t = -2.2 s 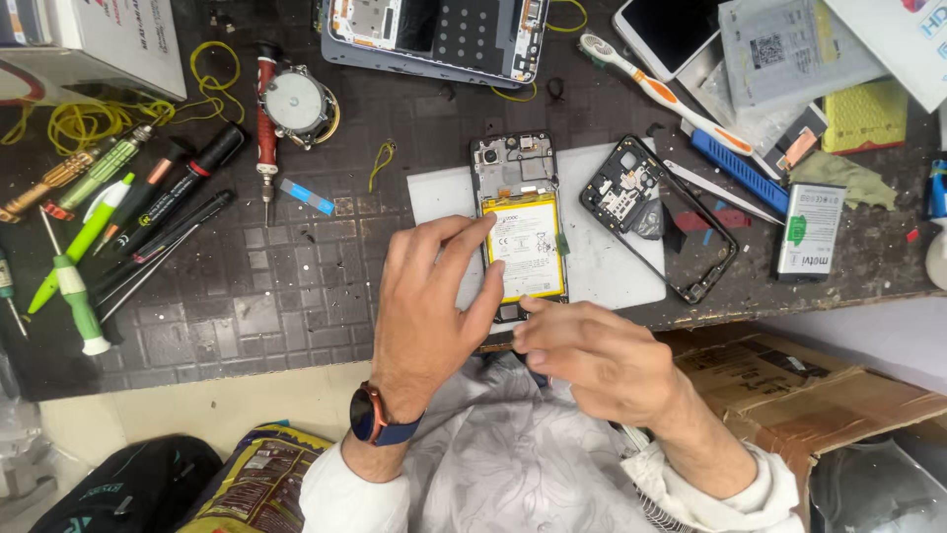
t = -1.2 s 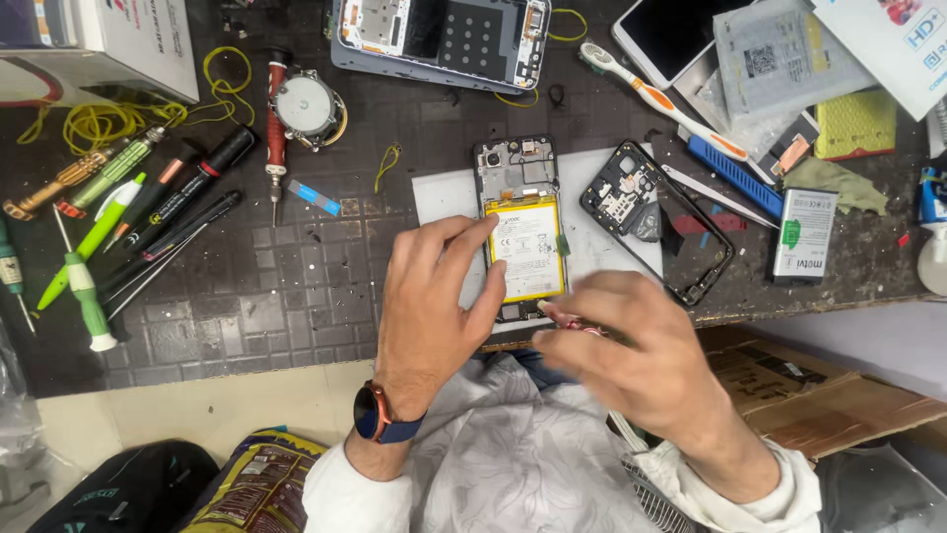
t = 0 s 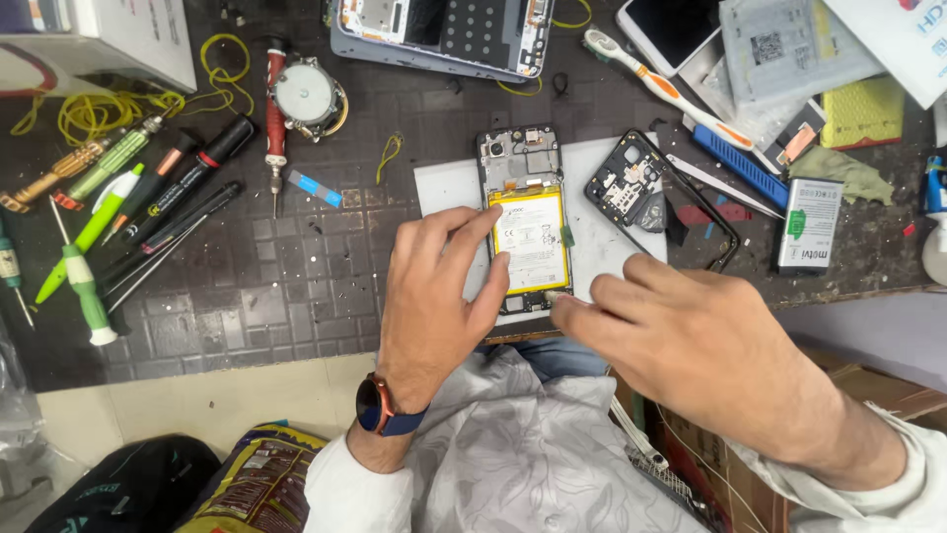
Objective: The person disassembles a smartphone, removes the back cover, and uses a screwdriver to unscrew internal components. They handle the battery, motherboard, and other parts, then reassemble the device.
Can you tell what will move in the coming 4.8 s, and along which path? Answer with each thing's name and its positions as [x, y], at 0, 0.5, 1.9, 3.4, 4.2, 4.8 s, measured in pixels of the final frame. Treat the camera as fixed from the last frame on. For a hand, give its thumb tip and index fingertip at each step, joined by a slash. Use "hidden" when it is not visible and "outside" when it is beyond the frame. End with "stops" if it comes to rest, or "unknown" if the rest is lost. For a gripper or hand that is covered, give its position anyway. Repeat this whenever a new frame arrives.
pink precision screwdriver: [562, 299] [568, 303] [602, 266] hidden hidden hidden
left hand: [500, 261]/[493, 209] [501, 262]/[493, 210] [520, 293]/[519, 269] [265, 255]/[244, 236] [514, 329]/[501, 285] [527, 336]/[513, 288]
right hand: [605, 343]/[574, 315] [604, 342]/[566, 312] [614, 268]/[649, 233] [565, 316]/[550, 299] [569, 331]/[550, 297] [584, 343]/[549, 295]

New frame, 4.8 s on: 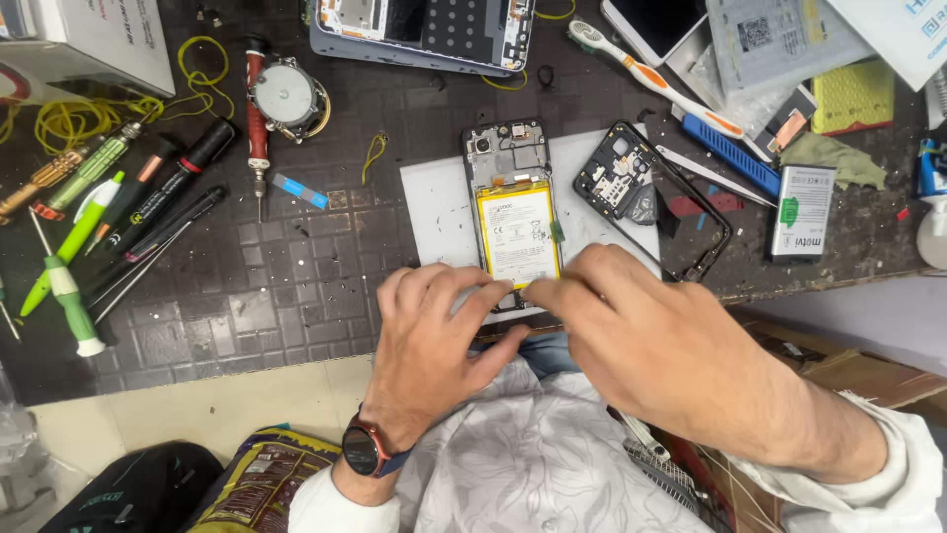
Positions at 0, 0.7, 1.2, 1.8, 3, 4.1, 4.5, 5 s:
pink precision screwdriver: hidden hidden [621, 284] hidden [628, 292] [547, 311] [537, 306] [529, 372]
left hand: [520, 334]/[503, 286] [515, 329]/[501, 286] [519, 324]/[505, 280] [515, 323]/[513, 282] [498, 305]/[499, 282] [516, 323]/[502, 283] [512, 324]/[503, 282] [502, 323]/[499, 288]
right hand: [576, 340]/[538, 292] [556, 330]/[552, 291] [619, 292]/[637, 249] [560, 321]/[564, 284] [615, 302]/[638, 282] [537, 322]/[555, 324] [542, 347]/[536, 321] [575, 335]/[552, 305]

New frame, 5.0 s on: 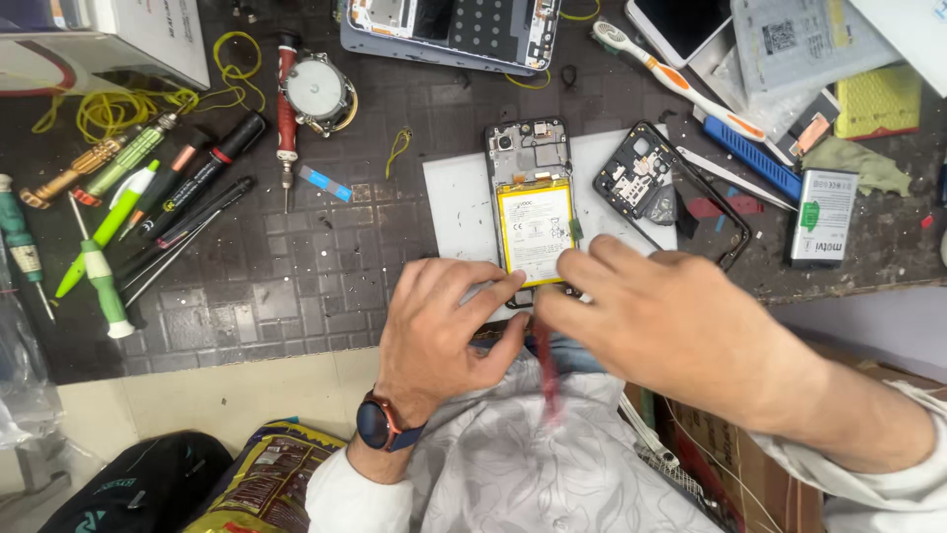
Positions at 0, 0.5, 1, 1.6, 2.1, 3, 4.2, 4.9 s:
pink precision screwdriver: [545, 363] [539, 378] [536, 388] [631, 289] [622, 279] [614, 289] hidden hidden
left hand: [517, 314]/[515, 279] [495, 319]/[507, 307] [495, 321]/[508, 311] [498, 318]/[510, 310] [498, 318]/[510, 308] [499, 315]/[508, 303] [527, 311]/[509, 291] [525, 308]/[509, 293]
right hand: [591, 327]/[569, 297] [511, 356]/[507, 334] [534, 397]/[528, 372] [612, 289]/[700, 255] [602, 277]/[678, 251] [589, 289]/[655, 261] [579, 319]/[567, 293] [589, 313]/[563, 278]

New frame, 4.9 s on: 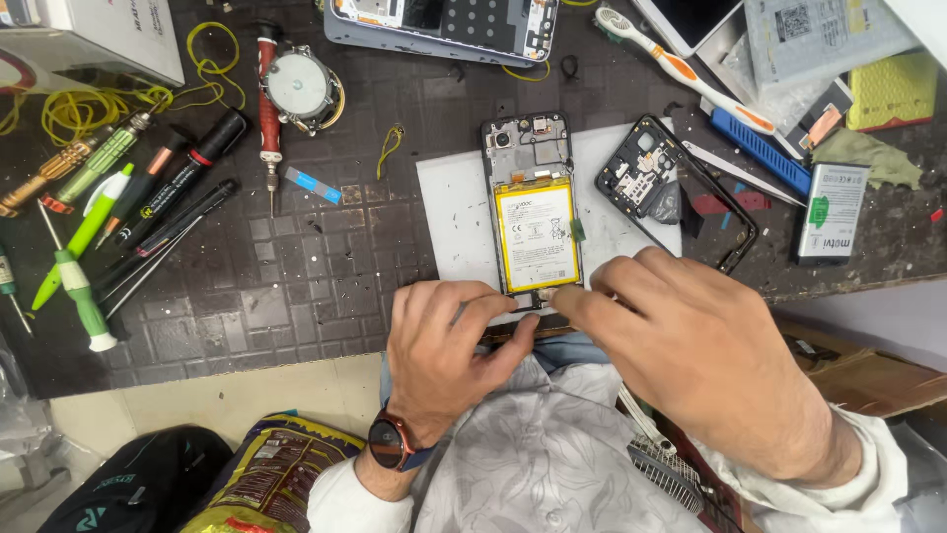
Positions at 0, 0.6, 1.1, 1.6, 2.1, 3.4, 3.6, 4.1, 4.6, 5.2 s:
pink precision screwdriver: hidden [706, 272] hidden hidden hidden [650, 293] [649, 293] [645, 287] [612, 305] [554, 331]
small black phone loudspeaker module: [530, 301] [530, 301] [530, 301] [530, 301] [530, 301] [457, 250] [449, 239] [420, 224] [413, 232] [413, 232]
left hand: [527, 320]/[510, 305] [532, 320]/[516, 285] [529, 324]/[519, 285] [528, 326]/[521, 287] [527, 323]/[522, 287] [444, 272]/[427, 241] [441, 262]/[418, 234] [434, 246]/[400, 234] [431, 255]/[383, 243] [534, 278]/[522, 246]
right hand: [595, 331]/[568, 294] [674, 285]/[699, 215] [569, 306]/[559, 272] [588, 321]/[568, 280] [576, 321]/[568, 280] [617, 286]/[625, 262] [616, 288]/[624, 263] [634, 294]/[631, 243] [582, 300]/[590, 276] [547, 331]/[548, 306]

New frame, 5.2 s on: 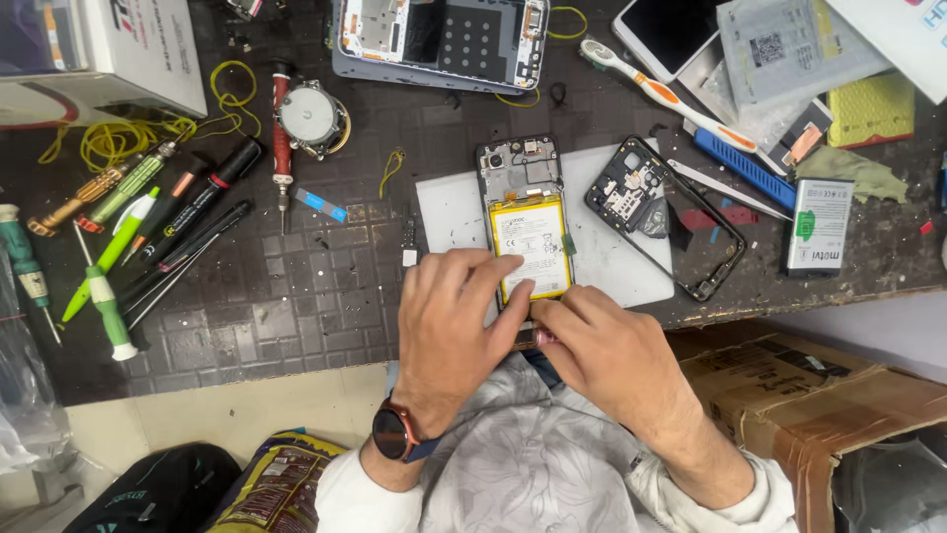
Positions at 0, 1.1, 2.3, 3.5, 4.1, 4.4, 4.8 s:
pink precision screwdriver: [546, 339] [589, 160] [686, 193] [733, 188] [713, 174] [707, 178] [745, 200]
thin black antenna cable: hidden [568, 213] [594, 255] [574, 247] [565, 242] [554, 245] [532, 262]
left hand: [525, 288]/[512, 258] [526, 290]/[515, 261] [527, 290]/[515, 264] [523, 291]/[512, 268] [522, 295]/[515, 277] [518, 293]/[512, 279] [512, 291]/[505, 279]
right hand: [540, 340]/[540, 315] [561, 165]/[561, 144] [650, 182]/[652, 188] [691, 176]/[690, 191] [677, 167]/[680, 174] [675, 174]/[675, 173] [720, 200]/[727, 175]

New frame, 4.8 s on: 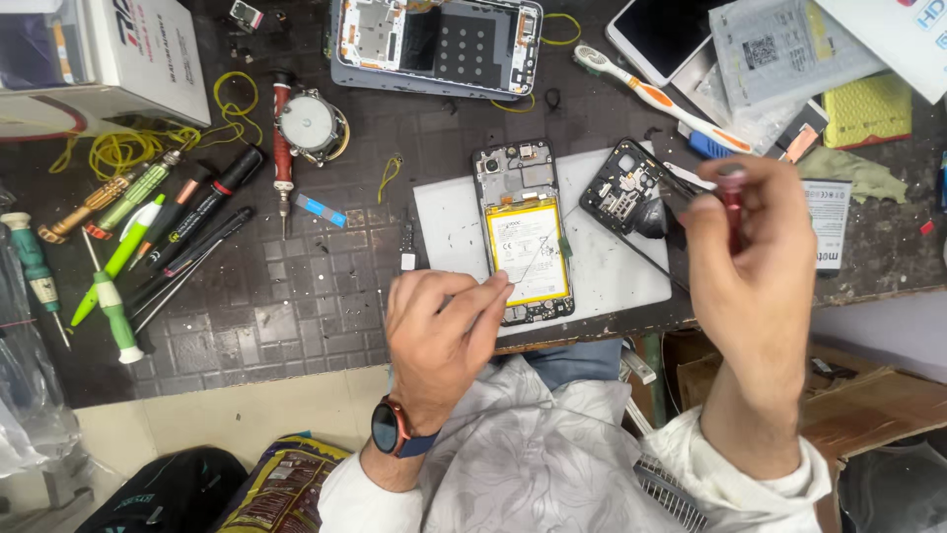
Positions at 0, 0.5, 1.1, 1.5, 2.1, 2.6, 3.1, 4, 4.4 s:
pink precision screwdriver: [732, 200] [671, 307] [641, 315] [599, 322] [586, 325] [593, 317] [590, 303] [609, 268] [602, 258]
thin black antenna cable: [528, 264] [498, 225] [459, 174] [430, 137] [430, 137] [430, 137] hidden hidden hidden
left hand: [508, 292]/[500, 280] [459, 219]/[447, 219] [467, 232]/[449, 198] [531, 305]/[526, 281] [536, 311]/[554, 276] stops
right hand: [709, 200]/[715, 176] [656, 308]/[648, 285] [627, 323]/[623, 292] [593, 329]/[588, 295] [587, 338]/[577, 295] [588, 326]/[579, 282] [589, 319]/[577, 263] [577, 269]/[592, 267] [577, 257]/[589, 253]

